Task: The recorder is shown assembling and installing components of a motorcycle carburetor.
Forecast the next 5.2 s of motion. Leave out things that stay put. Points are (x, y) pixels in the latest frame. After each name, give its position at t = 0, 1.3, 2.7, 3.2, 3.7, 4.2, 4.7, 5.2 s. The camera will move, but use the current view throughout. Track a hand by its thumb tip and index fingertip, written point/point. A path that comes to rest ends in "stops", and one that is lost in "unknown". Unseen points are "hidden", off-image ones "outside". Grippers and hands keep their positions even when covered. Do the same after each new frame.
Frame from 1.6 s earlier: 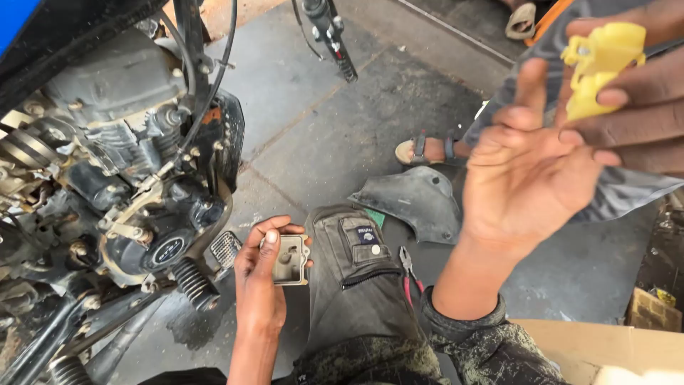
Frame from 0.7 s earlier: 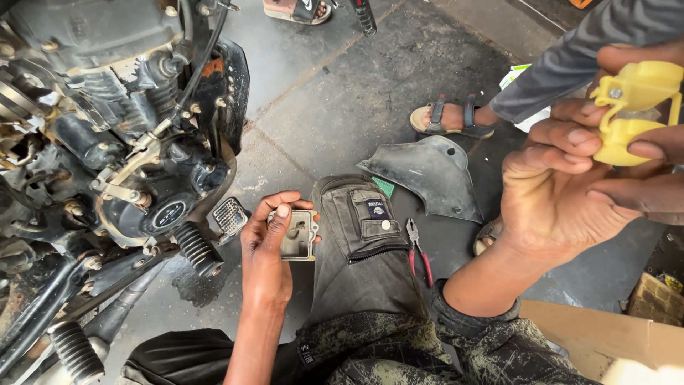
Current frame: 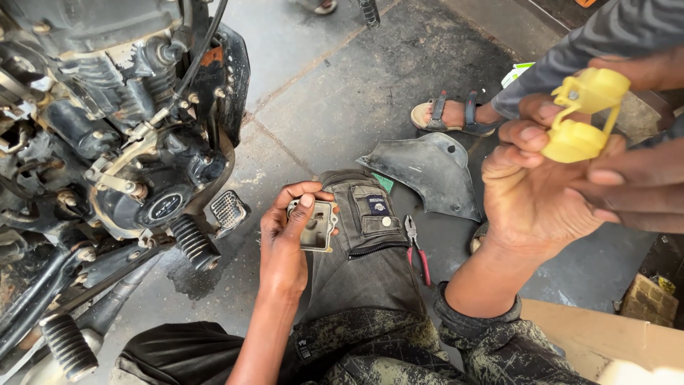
yellow plastic carburetor float: (585, 113) (338, 150) (334, 164) (327, 167) (318, 163) (325, 164) (323, 162) (337, 142)
square metal carburetor float bowl: (313, 226) (275, 229) (273, 232) (278, 232) (281, 233) (283, 232) (285, 228) (314, 228)
left hand: (310, 195)/(321, 189) (263, 203)/(273, 198) (260, 205)/(270, 201) (265, 206)/(275, 202) (266, 206)/(277, 203) (268, 205)/(278, 202) (270, 203)/(280, 200) (291, 208)/(304, 209)
right hand: (617, 174)/(572, 119) (362, 163)/(342, 132) (361, 172)/(327, 140) (351, 183)/(336, 144) (336, 185)/(337, 142) (340, 186)/(337, 142) (339, 183)/(333, 144) (347, 161)/(340, 119)

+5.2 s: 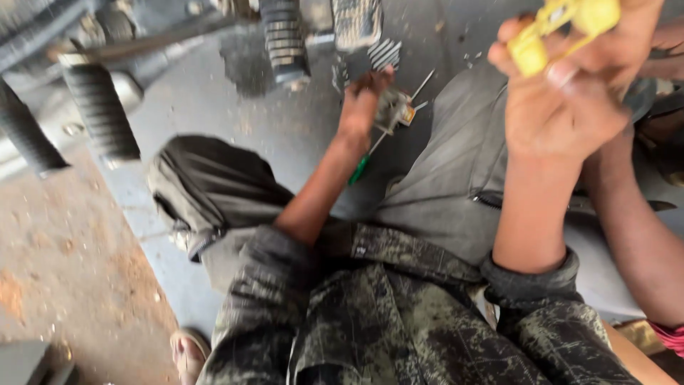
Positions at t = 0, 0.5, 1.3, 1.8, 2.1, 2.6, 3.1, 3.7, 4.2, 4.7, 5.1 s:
yellow plastic carburetor float: (562, 27) (531, 30) (506, 20) (462, 20) (443, 14) (407, 42) (370, 61) (326, 90) (284, 80) (263, 73) (272, 71)
square metal carburetor float bowl: (391, 109) (376, 99) (366, 114) (365, 122) (365, 127) (365, 135) stops
left hand: (379, 71)/(391, 80) (366, 80)/(378, 78) (359, 103)/(367, 96) (368, 108)/(368, 94) (409, 131)/(410, 116) (347, 79)/(344, 50) (333, 80)/(330, 63) (288, 120)/(279, 109) (260, 119)/(236, 87) (251, 108)/(216, 76) (251, 93)/(222, 68)
right hand: (555, 70)/outside (552, 39)/(574, 25) (513, 46)/outside (474, 45)/outside (458, 43)/outside (429, 60)/outside (394, 78)/(372, 7) (353, 89)/(327, 67) (317, 79)/(280, 99) (317, 79)/(262, 104) (319, 108)/(267, 76)

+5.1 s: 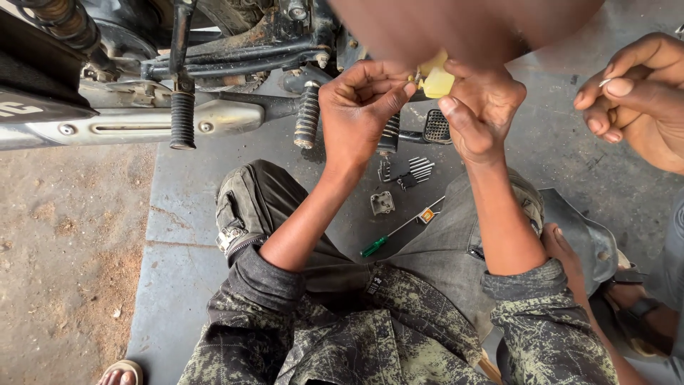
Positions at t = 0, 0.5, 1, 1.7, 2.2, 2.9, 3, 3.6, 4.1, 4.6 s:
yellow plastic carburetor float: (434, 77) (436, 66) (439, 68) (444, 83) (447, 58) (415, 2) outside (401, 31) (395, 54) (379, 52)
left hand: (407, 88)/(402, 70) (408, 83)/(402, 62) (413, 85)/(406, 65) (417, 92)/(413, 79) (414, 89)/(407, 71) (403, 80)/(395, 60) (406, 84)/(400, 64) (389, 84)/(382, 65) (382, 99)/(367, 72) (365, 96)/(347, 64)
right hand: (447, 103)/(444, 71) (442, 100)/(447, 59) (445, 99)/(477, 39) (449, 105)/(465, 54) (454, 88)/(463, 35) outside/(431, 8) outside/(434, 3) (419, 51)/(414, 4) (412, 73)/(401, 37) (390, 78)/(392, 38)

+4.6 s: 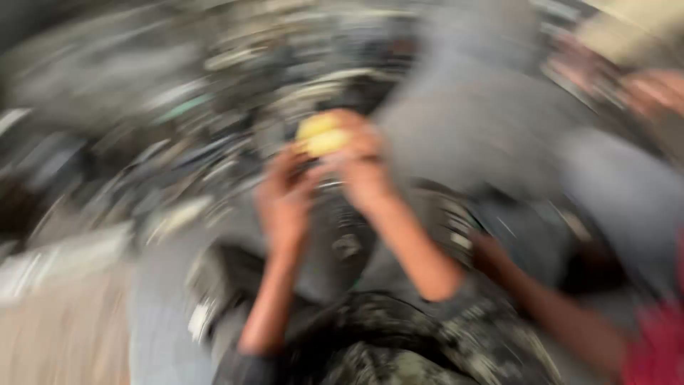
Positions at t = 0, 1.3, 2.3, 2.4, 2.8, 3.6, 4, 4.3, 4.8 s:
yellow plastic carburetor float: (321, 135) (406, 162) (420, 185) (424, 186) (433, 185) (484, 186) (493, 182) (475, 174) (475, 179)
left hand: (315, 173)/(298, 148) (407, 194)/(386, 151) (415, 214)/(409, 165) (418, 214)/(413, 171) (436, 211)/(428, 166) (486, 213)/(497, 163) (490, 202)/(506, 162) (477, 189)/(497, 154) (472, 197)/(492, 157)
right hand: (333, 154)/(331, 121) (421, 187)/(413, 141) (423, 213)/(436, 168) (426, 213)/(440, 169) (431, 214)/(444, 166) (480, 218)/(483, 168) (486, 214)/(492, 167) (474, 203)/(479, 168) (481, 210)/(492, 180)

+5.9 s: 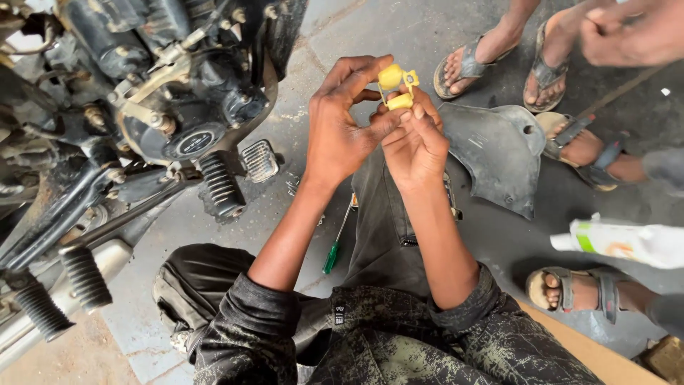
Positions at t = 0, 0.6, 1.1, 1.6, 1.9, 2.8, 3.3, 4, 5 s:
yellow plastic carburetor float: (398, 87) (397, 87) (399, 84) (401, 74) (398, 71) hidden hidden (423, 26) (419, 30)
left hand: (402, 111)/(390, 55) (402, 113)/(391, 55) (403, 113)/(389, 49) (401, 101)/(384, 38) (398, 103)/(376, 41) (318, 101)/(308, 98) (284, 151)/(255, 108) (237, 166)/(223, 154) unknown
right hand: (422, 109)/(407, 88) (422, 109)/(411, 81) (423, 104)/(412, 73) (428, 97)/(410, 76) (418, 89)/(402, 70) unknown

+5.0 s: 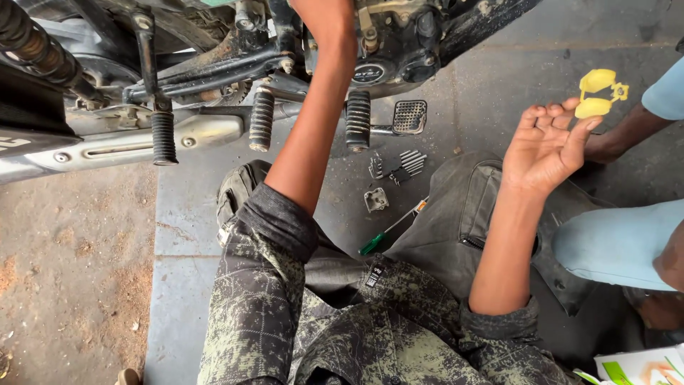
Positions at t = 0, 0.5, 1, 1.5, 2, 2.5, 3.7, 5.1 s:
yellow plastic carburetor float: (598, 93) (596, 86) (526, 79) (427, 49) (419, 57) (424, 62) (441, 64) (442, 64)
right hand: (598, 125)/(583, 102) (594, 117)/(579, 93) (535, 105)/(526, 91) (446, 73)/(436, 65) (440, 82)/(425, 69) (441, 83)/(429, 70) (460, 85)/(446, 72) (459, 86)/(446, 79)

